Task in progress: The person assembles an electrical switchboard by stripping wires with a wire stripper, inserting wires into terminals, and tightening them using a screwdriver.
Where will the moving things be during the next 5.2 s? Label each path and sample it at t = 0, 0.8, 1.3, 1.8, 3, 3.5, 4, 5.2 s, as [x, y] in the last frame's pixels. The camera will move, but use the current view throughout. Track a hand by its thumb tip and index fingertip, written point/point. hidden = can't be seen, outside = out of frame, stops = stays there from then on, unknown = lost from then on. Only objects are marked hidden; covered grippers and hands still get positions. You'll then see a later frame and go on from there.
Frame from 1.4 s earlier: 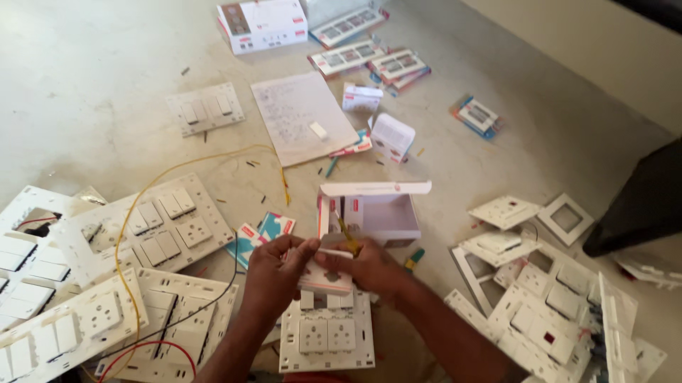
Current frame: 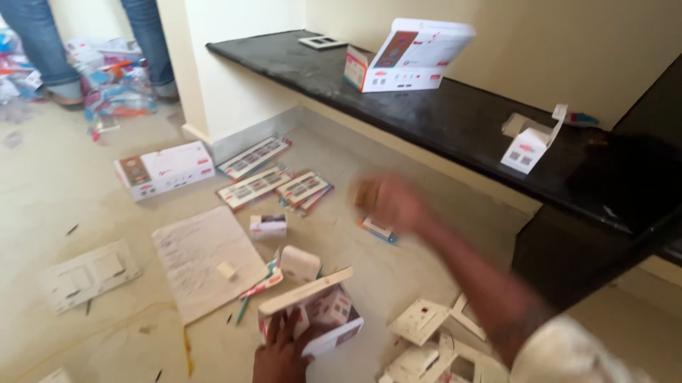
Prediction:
yellow screwdriver: hidden [317, 316] [278, 372] hidden hidden [219, 335] [240, 321] [296, 332]
white carton with colourful side: [313, 317] [308, 316] [306, 362] [342, 352] stops
white carton with brown and red print: [165, 170] [165, 170] [165, 170] [165, 170] [178, 165] [201, 227] [165, 247] [204, 352]
handwritten lined paper: [210, 263] [210, 263] [210, 263] [210, 263] [210, 263] [254, 262] [262, 281] [262, 281]
left hand: [310, 361]/[319, 322] [313, 353]/[320, 343] outside [175, 219]/[178, 216] [166, 174]/[154, 173] [244, 252]/[229, 254] outside outside
right hand: [357, 209]/[359, 202] [310, 332]/[312, 313] [286, 382]/[282, 369] [196, 375]/[188, 363] [227, 344]/[230, 336] [221, 335]/[225, 323] [226, 333]/[239, 302] [275, 349]/[278, 339]

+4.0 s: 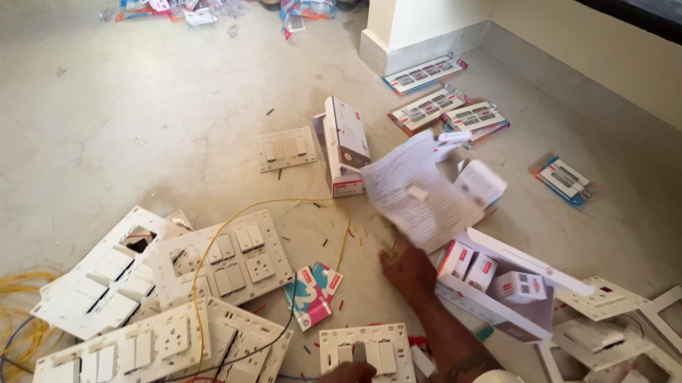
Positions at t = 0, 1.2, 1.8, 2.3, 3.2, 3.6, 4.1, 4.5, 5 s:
yellow screwdriver: [395, 248] [485, 295] [386, 243] [385, 233] [384, 233] [383, 234] [398, 221] [412, 209] outside
white carton with brown and red print: [341, 149] [367, 268] [377, 248] [386, 259] [385, 264] [382, 269] [381, 274] [383, 265] [402, 267]
white and black switch module: hidden hidden hidden hidden [378, 249] [381, 249] [384, 248] [387, 248] outside
left hand: outside/[361, 347] [382, 339]/[341, 291] [393, 305]/[384, 254] [402, 310]/[365, 252] [394, 319]/[366, 231] [395, 325]/[367, 234] [394, 328]/[367, 241] [401, 325]/[369, 236] [404, 335]/[398, 307]
right hand: [381, 255]/[396, 229] [455, 303]/[455, 291] [384, 267]/[391, 260] [384, 265]/[385, 239] [386, 251]/[396, 258] [385, 258]/[395, 237] [378, 249]/[388, 237] [379, 241]/[408, 234] outside

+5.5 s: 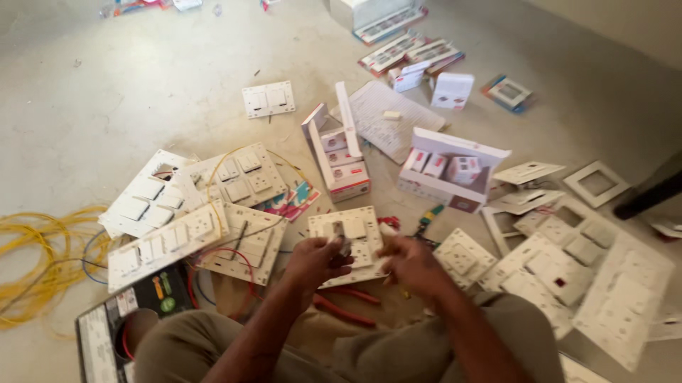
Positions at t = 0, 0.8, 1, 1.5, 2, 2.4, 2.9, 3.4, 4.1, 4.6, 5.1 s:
yellow screwdriver: hidden hidden hidden hidden [370, 284] [362, 272] [357, 271] [356, 270] [373, 272] [385, 277] [392, 261]
white and black switch module: [340, 249] [350, 252] [356, 252] [358, 241] [342, 250] [344, 252] [338, 251] [344, 259] [349, 249] [350, 262] [363, 262]
left hand: [341, 236]/[348, 246] [353, 248]/[358, 247] [359, 244]/[363, 246] [364, 238]/[366, 238] [336, 240]/[341, 240] [335, 243]/[347, 245] [327, 242]/[340, 239] [336, 249]/[346, 254] [355, 249]/[358, 241] [354, 257]/[360, 254] [361, 261]/[370, 251]
right hand: [386, 257]/[380, 241] [370, 294]/[367, 278] [379, 295]/[376, 278] [385, 286]/[383, 280] [363, 288]/[365, 276] [358, 277]/[360, 268] [359, 279]/[358, 269] [356, 280]/[358, 265] [366, 275]/[372, 262] [385, 285]/[386, 277] [370, 265]/[373, 264]

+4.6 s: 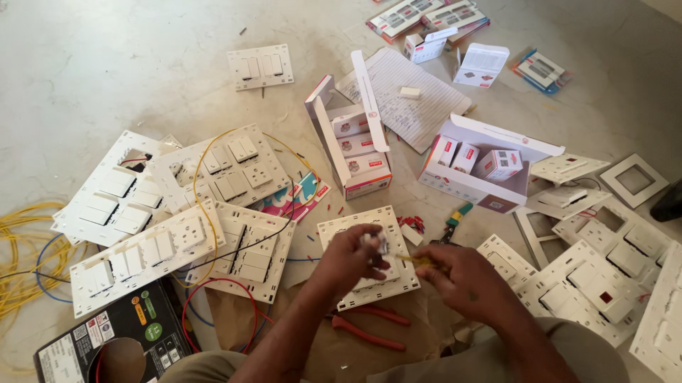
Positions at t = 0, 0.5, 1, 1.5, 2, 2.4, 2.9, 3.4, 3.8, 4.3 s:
yellow screwdriver: [419, 261] [427, 242] [424, 231] [457, 220] [458, 220] [458, 220] [459, 221] [433, 233] [412, 249] hidden
white and black switch module: [374, 244] [391, 243] [376, 238] [408, 268] [376, 236] [385, 239] [372, 237] [378, 238] [384, 240] [387, 244]
left hand: [379, 239]/[385, 233] [390, 244]/[398, 229] [379, 251]/[376, 224] [397, 269]/[416, 251] [370, 228]/[374, 225] [381, 233]/[392, 242] [370, 234]/[372, 227] [377, 237]/[379, 223] [388, 247]/[386, 231] [390, 247]/[385, 234]
right hand: [420, 271]/[418, 259] [402, 249]/[402, 245] [395, 243]/[397, 237] [436, 227]/[439, 214] [402, 244]/[404, 222] [408, 241]/[402, 231] [441, 227]/[439, 213] [424, 228]/[419, 216] [395, 248]/[394, 233] [397, 252]/[394, 239]

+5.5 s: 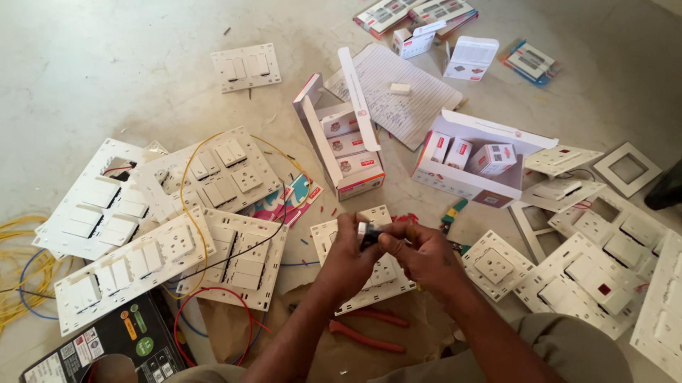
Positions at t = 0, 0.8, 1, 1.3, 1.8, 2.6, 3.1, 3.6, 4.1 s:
yellow screwdriver: hidden hidden hidden hidden hidden hidden [417, 257] [429, 254] [440, 251]
white and black switch module: [369, 234] [367, 232] [373, 235] [380, 239] [368, 229] [384, 241] [379, 243] [371, 234] [386, 244]
clear plastic wrapper: hidden hidden hidden hidden [381, 228] [384, 230] [386, 231] [378, 230] [408, 230]
left hand: [384, 245]/[363, 225] [382, 228]/[387, 232] [381, 232]/[391, 238] [379, 228]/[398, 232] [353, 214]/[372, 224] [387, 230]/[384, 243] [376, 235]/[378, 229] [377, 234]/[372, 228] [381, 242]/[393, 233]
right hand: [387, 238]/[382, 237] [389, 236]/[379, 236] [390, 236]/[385, 244] [397, 235]/[388, 240] [385, 242]/[386, 228] [395, 239]/[397, 236] [398, 234]/[402, 248] [377, 253]/[378, 229] [420, 231]/[418, 228]

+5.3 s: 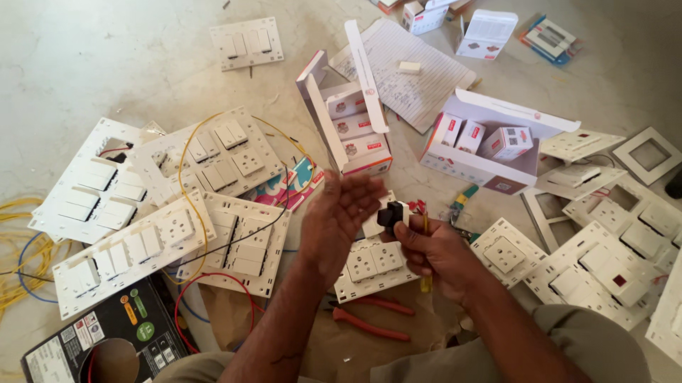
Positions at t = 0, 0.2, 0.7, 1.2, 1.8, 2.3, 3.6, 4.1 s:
yellow screwdriver: [426, 253] [432, 252] [447, 248] hidden hidden hidden hidden hidden
white and black switch module: [393, 216] [426, 204] [407, 207] [377, 226] [375, 230] [377, 226] [370, 231] [370, 230]
white switchboard with two sockets: [370, 248] [370, 248] [369, 248] [373, 251] [378, 249] [382, 237] stops
left hand: [324, 175]/[364, 180] [340, 187]/[329, 184] [344, 211]/[310, 208] [347, 209]/[343, 215] [347, 210]/[347, 212] [350, 210]/[350, 213] [369, 229]/[357, 216] [369, 242]/[354, 212]
right hand: [399, 225]/[390, 230] [433, 214]/[434, 201] [415, 219]/[412, 215] [376, 242]/[390, 224] [371, 246]/[383, 230] [373, 242]/[426, 212] [381, 231]/[408, 214] [377, 247]/[407, 206]

